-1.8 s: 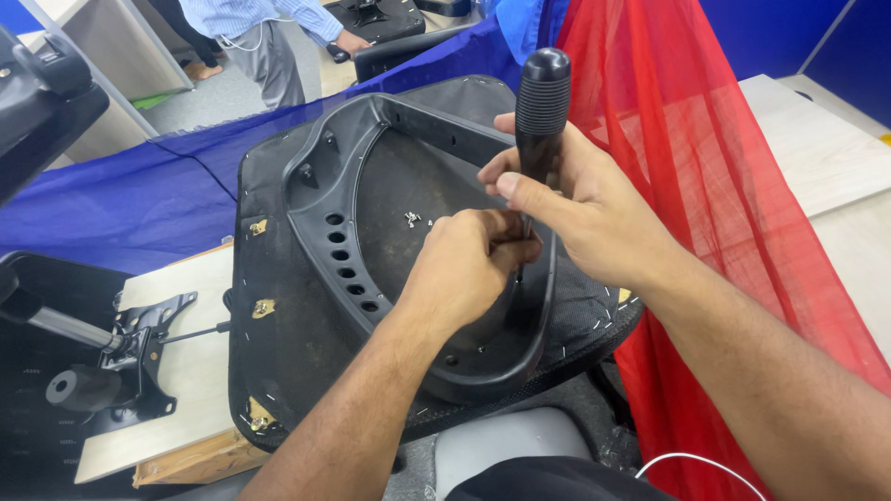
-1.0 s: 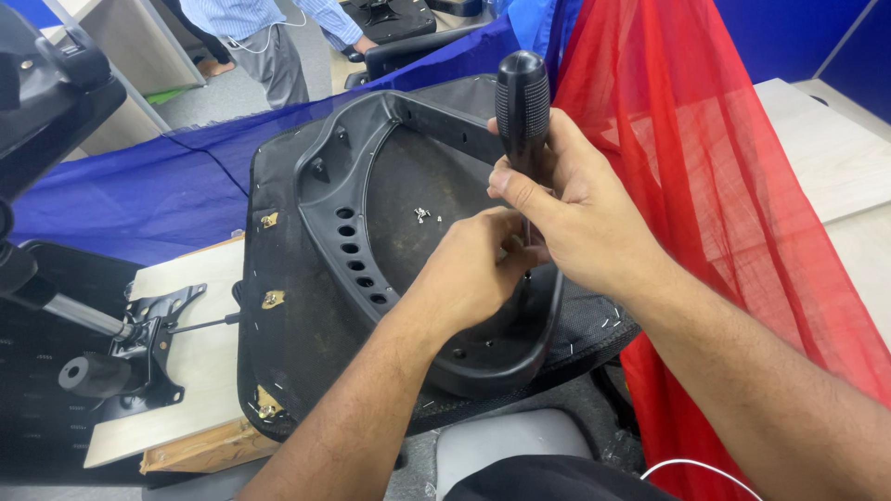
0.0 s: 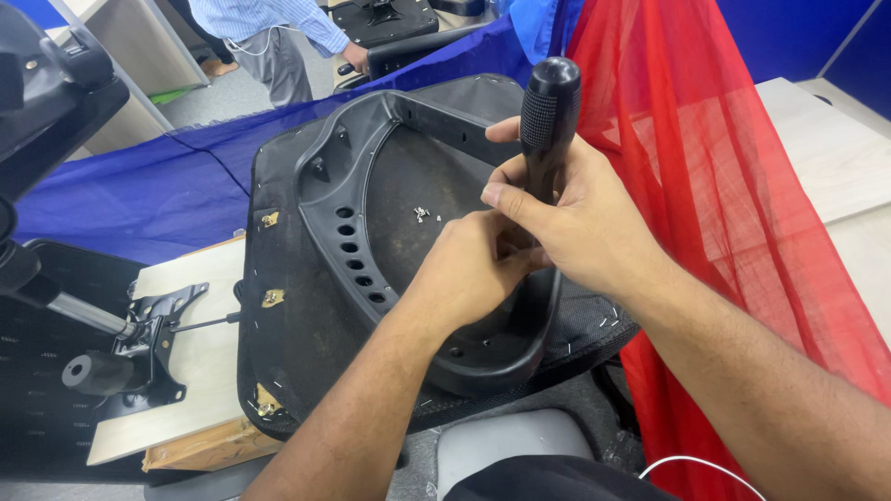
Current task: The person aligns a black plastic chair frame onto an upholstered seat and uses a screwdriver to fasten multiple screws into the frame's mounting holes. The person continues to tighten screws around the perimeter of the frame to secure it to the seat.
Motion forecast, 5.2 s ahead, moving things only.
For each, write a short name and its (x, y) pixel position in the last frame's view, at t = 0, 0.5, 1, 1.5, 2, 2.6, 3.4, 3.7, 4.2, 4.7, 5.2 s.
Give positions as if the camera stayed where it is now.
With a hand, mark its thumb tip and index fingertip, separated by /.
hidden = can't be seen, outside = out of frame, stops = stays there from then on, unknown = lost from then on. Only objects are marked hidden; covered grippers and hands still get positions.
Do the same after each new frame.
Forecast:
black-handled screwdriver: (542, 159) (508, 152) (517, 154) (534, 152) (535, 144) (572, 113) (427, 186) (428, 199) (425, 207) (427, 224) (433, 233)
black plastic chair frame with a row of holes: (423, 238) (423, 238) (423, 238) (423, 238) (423, 238) (423, 238) (434, 242) (426, 258) (417, 251) (429, 243) (437, 248)
left hand: (546, 260)/(532, 244) (538, 246)/(532, 224) (542, 248)/(520, 230) (538, 244)/(539, 239) (544, 238)/(524, 229) (534, 286)/(527, 275) (522, 299)/(508, 296) (514, 306)/(513, 304) (517, 310)/(507, 302) (527, 295)/(508, 294) (538, 300)/(512, 302)
right hand: (492, 196)/(495, 140) (488, 194)/(495, 148) (491, 191)/(496, 150) (494, 189)/(497, 161) (508, 191)/(510, 149) (545, 131)/(549, 84) (412, 209)/(397, 177) (417, 218)/(405, 188) (420, 223)/(406, 201) (418, 241)/(400, 220) (427, 248)/(412, 228)

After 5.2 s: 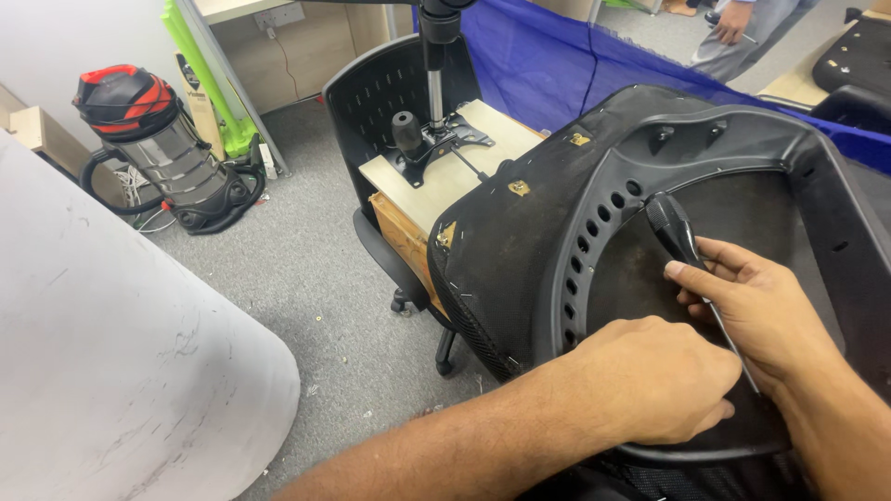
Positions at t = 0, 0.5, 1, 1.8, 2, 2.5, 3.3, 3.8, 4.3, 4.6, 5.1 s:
black-handled screwdriver: (695, 269) (694, 267) (696, 269) (731, 258) (757, 263) (838, 267) outside (871, 325) (867, 276) (865, 248) (855, 240)
black plastic chair frame with a row of holes: (703, 276) (700, 273) (700, 275) (717, 281) (717, 281) (717, 281) (705, 268) (683, 242) (663, 255) (660, 250) (653, 250)
left hand: (723, 418)/(693, 390) (709, 392)/(700, 376) (689, 380)/(703, 385) (648, 285)/(656, 280) (659, 286)/(667, 285) (685, 264)/(690, 255) (571, 246)/(569, 218) (617, 256)/(632, 200) (636, 408)/(671, 352) (646, 411)/(664, 347) (689, 420)/(669, 354)
right hand: (675, 271)/(680, 247) (680, 268)/(685, 243) (683, 268)/(684, 244) (723, 239)/(713, 230) (754, 235)/(740, 226) (868, 247)/(833, 232) (844, 312)/outside (824, 286)/(870, 290) (847, 221)/(858, 228) (843, 205)/(839, 209) (830, 250)/(889, 213)

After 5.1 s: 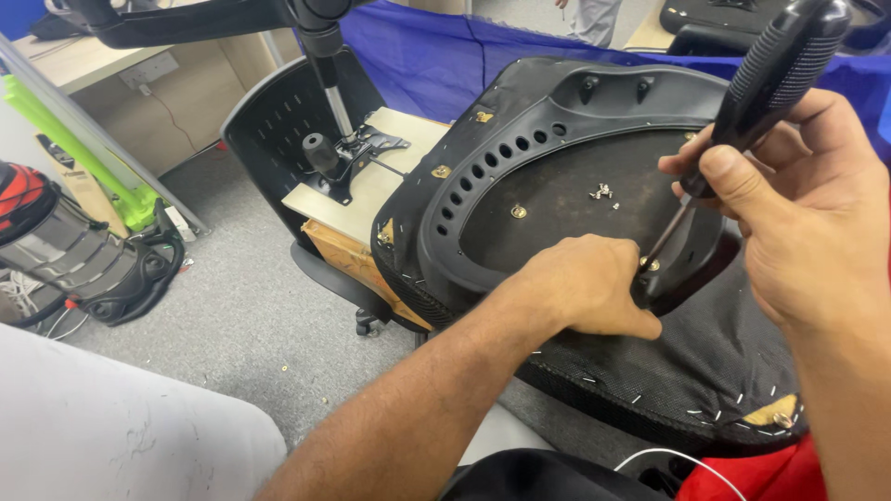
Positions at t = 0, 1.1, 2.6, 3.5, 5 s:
black-handled screwdriver: (731, 136) (763, 168) (752, 166) (748, 157) (748, 174)
left hand: (646, 332)/(618, 282) (640, 330)/(625, 283) (684, 246)/(688, 233) (687, 255)/(683, 241) (676, 268)/(675, 255)
right hand: (715, 149)/(750, 108) (737, 193)/(860, 100) (731, 183)/(775, 98) (722, 169)/(777, 82) (748, 129)/(774, 87)

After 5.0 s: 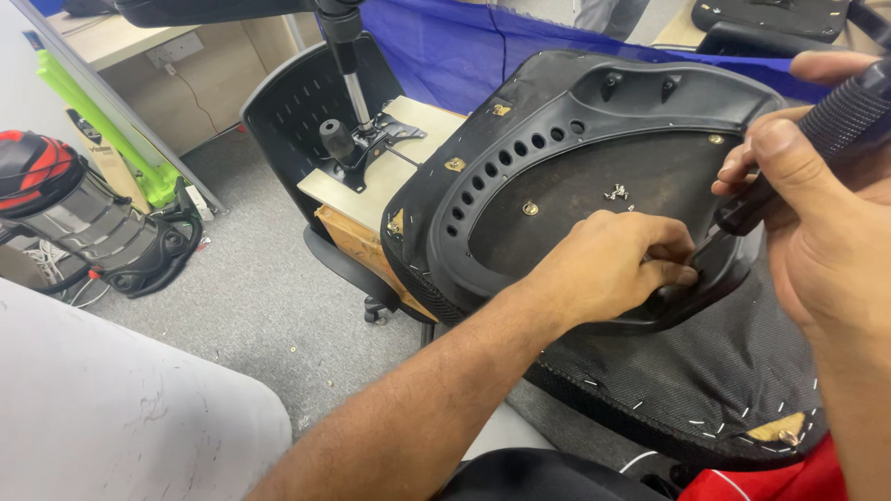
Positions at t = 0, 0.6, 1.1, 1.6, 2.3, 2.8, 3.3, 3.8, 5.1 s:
black-handled screwdriver: (773, 181) (789, 183) (770, 167) (765, 172) (761, 175) (776, 172) (747, 168) (768, 167) (786, 163)
left hand: (691, 277)/(690, 262) (698, 273)/(690, 261) (711, 273)/(704, 254) (714, 266)/(693, 250) (708, 275)/(677, 256) (706, 265)/(710, 250) (709, 265)/(679, 247) (713, 257)/(698, 239) (667, 330)/(630, 294)
right hand: (774, 134)/(806, 89) (781, 129)/(828, 71) (774, 122)/(846, 49) (764, 130)/(853, 57) (751, 143)/(842, 55) (738, 150)/(853, 43) (733, 150)/(817, 52) (749, 152)/(826, 63) (786, 154)/(863, 68)

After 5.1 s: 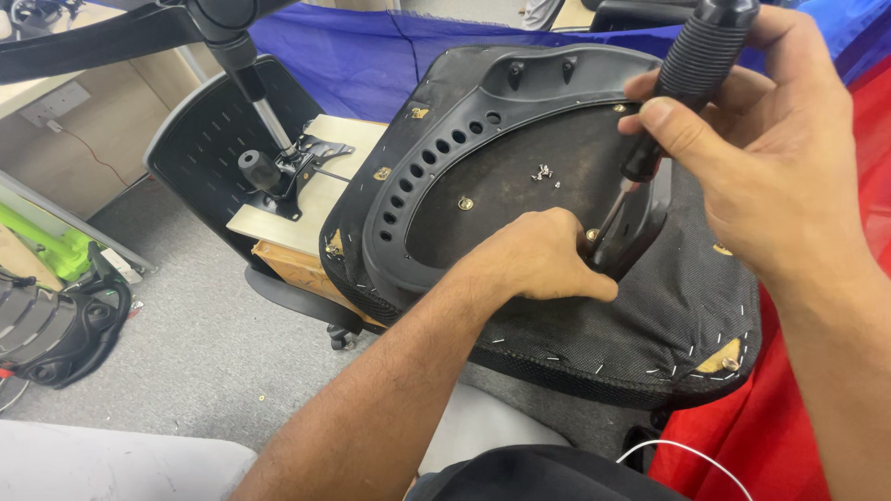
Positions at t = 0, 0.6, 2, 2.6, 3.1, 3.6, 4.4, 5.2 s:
black-handled screwdriver: (663, 122) (672, 120) (665, 114) (672, 121) (676, 123) (675, 120) (808, 106) outside
left hand: (606, 294)/(570, 268) (609, 294)/(570, 274) (618, 295)/(573, 280) (616, 301)/(578, 278) (613, 304)/(573, 277) (610, 297)/(585, 261) (585, 232)/(580, 219) (452, 163)/(422, 124)
right hand: (660, 114)/(704, 28) (670, 113)/outside (666, 122)/(752, 23) (675, 108)/(752, 9) (679, 97)/outside (686, 93)/(753, 2) (823, 64)/(876, 16) outside

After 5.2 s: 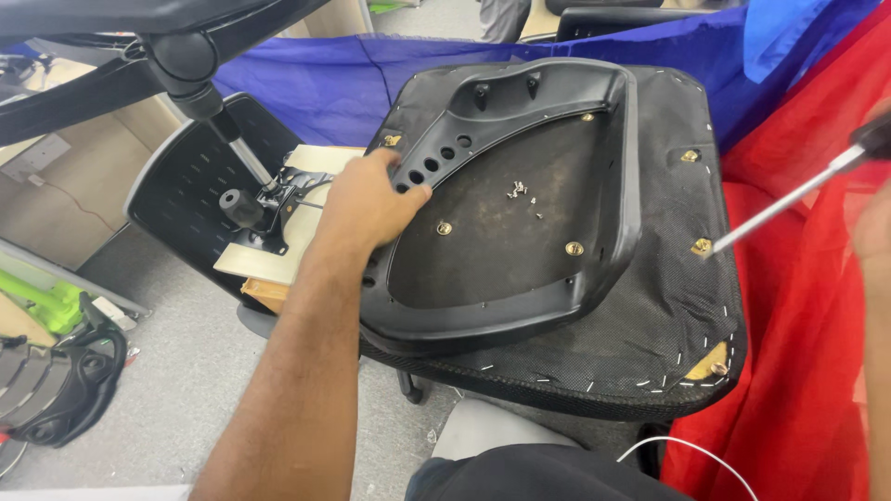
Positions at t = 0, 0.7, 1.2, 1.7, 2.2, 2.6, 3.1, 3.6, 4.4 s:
black-handled screwdriver: (863, 147) (654, 303) (669, 281) (682, 148) (620, 89) (634, 61) (608, 117) (540, 108) (538, 101)
black plastic chair frame with a row of holes: (504, 206) (498, 207) (512, 210) (512, 208) (498, 195) (454, 173) (491, 178) (485, 175) (485, 174)
left hand: (430, 192)/(397, 156) (444, 152)/(428, 142) (440, 137)/(434, 130) (382, 192)/(358, 204) (381, 234)/(362, 261) (434, 233)/(424, 239) (557, 308)/(549, 270) (554, 296)/(551, 270) (549, 303)/(544, 268)
right hand: (855, 86)/(873, 47) (584, 242)/(647, 201) (611, 228)/(660, 175) (618, 138)/(647, 87) (584, 94)/(602, 45) (660, 3)/outside (634, 69)/(691, 10) (523, 92)/outside (528, 72)/outside

